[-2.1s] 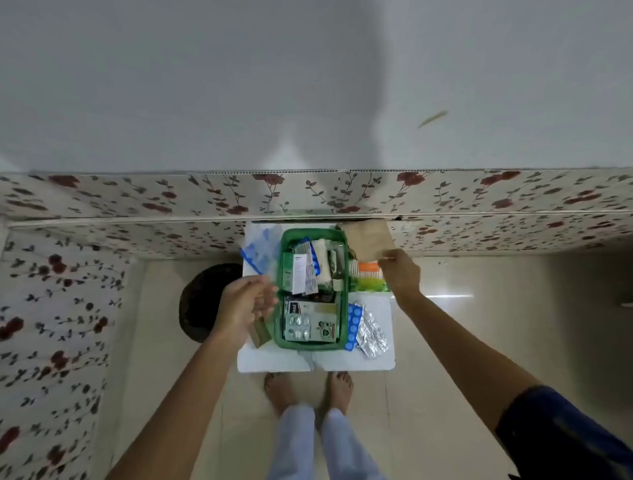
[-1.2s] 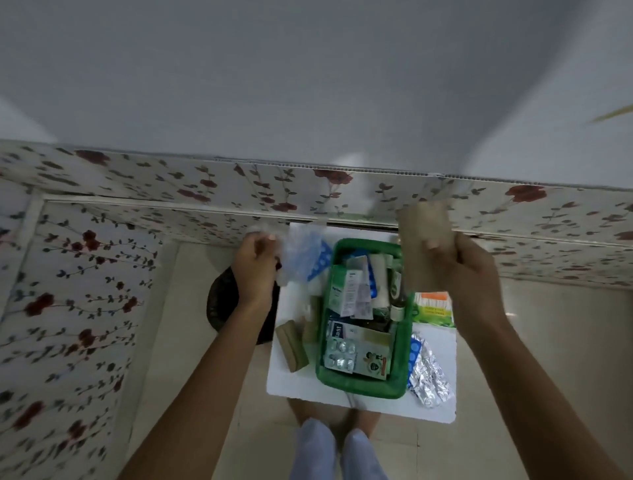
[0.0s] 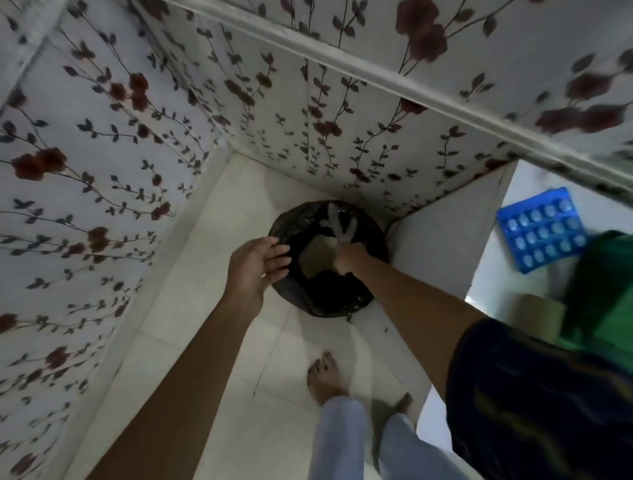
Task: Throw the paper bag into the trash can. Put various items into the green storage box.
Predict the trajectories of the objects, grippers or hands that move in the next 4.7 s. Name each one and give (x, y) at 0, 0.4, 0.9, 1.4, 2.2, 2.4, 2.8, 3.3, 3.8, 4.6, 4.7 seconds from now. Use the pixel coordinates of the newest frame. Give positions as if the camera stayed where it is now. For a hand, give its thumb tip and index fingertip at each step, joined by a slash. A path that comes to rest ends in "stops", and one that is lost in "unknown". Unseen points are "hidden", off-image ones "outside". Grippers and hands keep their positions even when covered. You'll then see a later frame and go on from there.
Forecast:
brown paper bag: (318, 257) (338, 260) stops
tan bandage roll: (486, 378) (486, 378) (497, 377) (443, 349) (436, 302) (446, 299) outside outside outside stops
tan bandage roll: (537, 319) (537, 319) (537, 319) (530, 354) outside outside outside outside stops
left hand: (274, 240)/(281, 242) (336, 214)/(351, 216) (588, 379)/(542, 347) (499, 365)/(467, 341) (473, 301)/(458, 284) (479, 299)/(470, 283) outside outside outside outside outside
right hand: (338, 262)/(340, 242) (377, 261)/(365, 254) outside (629, 311)/(595, 291) (532, 314)/(503, 274) (540, 325)/(515, 267) outside outside outside outside outside

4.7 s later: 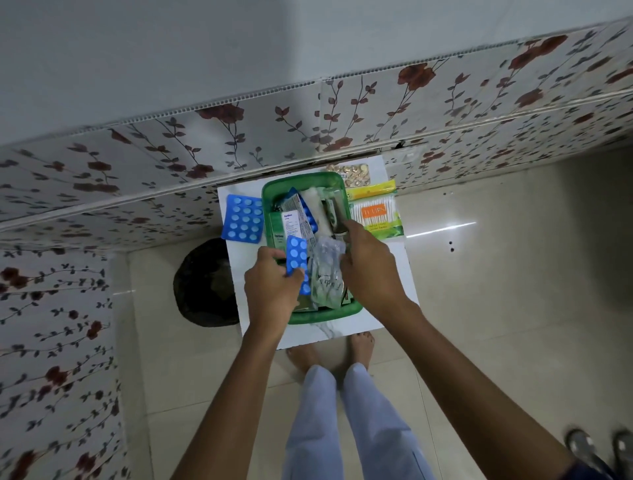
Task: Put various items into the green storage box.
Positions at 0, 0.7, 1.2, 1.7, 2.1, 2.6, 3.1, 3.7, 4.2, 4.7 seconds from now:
narrow blue blister pack: (298, 264) (292, 279) stops
cotton swab packet: (375, 211) (371, 212) (388, 199) (301, 216) (293, 226) (304, 225) (304, 227) (314, 225) (303, 228) (298, 229)
wide blue blister pack: (243, 219) (243, 219) (246, 216) (245, 213) (245, 211) (252, 224) (314, 282) stops
gold blister pack: (350, 175) (350, 175) (350, 175) (350, 175) (350, 175) (350, 175) (350, 175) (350, 175) (342, 170) (344, 232)
left hand: (301, 265)/(285, 255) (305, 232)/(306, 225) (242, 218)/(223, 207) (251, 230)/(225, 222) (258, 226)/(244, 224) (237, 227)/(248, 232) (277, 238)/(275, 219) (294, 237)/(311, 203) (282, 203)/(284, 185) (246, 237)/(249, 207)
right hand: (348, 253)/(347, 218) (380, 212)/(401, 199) (383, 196)/(404, 184) (310, 198)/(305, 168) (305, 238)/(279, 201) (326, 225)/(310, 202) (337, 237)/(329, 207) (343, 212)/(331, 199) (349, 186)/(355, 163) (347, 231)/(350, 213)

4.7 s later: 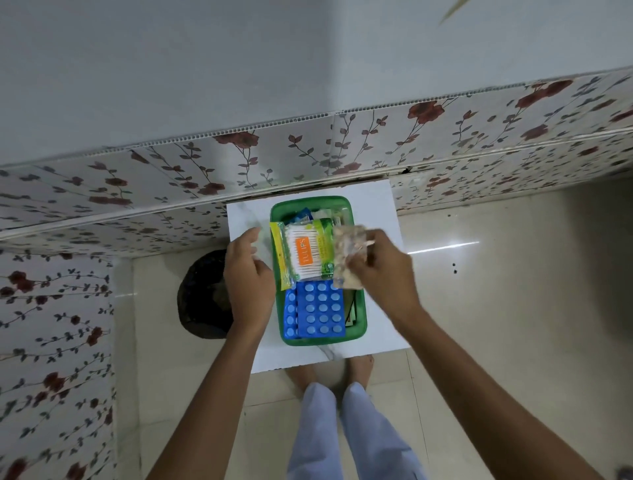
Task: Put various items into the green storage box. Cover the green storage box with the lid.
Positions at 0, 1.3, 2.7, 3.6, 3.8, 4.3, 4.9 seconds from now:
gold blister pack: (349, 256) (266, 296) hidden hidden hidden hidden hidden
green storage box: (318, 270) (272, 269) (324, 273) (320, 267) stops
green lid with yellow label: hidden (332, 268) (329, 263) (328, 265) (329, 266) (329, 264) (319, 262)
left hand: (253, 257)/(258, 228) (239, 267)/(243, 273) (278, 247)/(285, 241) (262, 205)/(275, 220) (256, 200)/(267, 213) (253, 200)/(266, 211) (280, 277)/(296, 284)
right hand: (352, 256)/(356, 238) (348, 273)/(358, 267) (349, 232)/(370, 202) (326, 178)/(331, 195) (317, 176)/(332, 192) (320, 174)/(330, 196) (377, 253)/(356, 280)

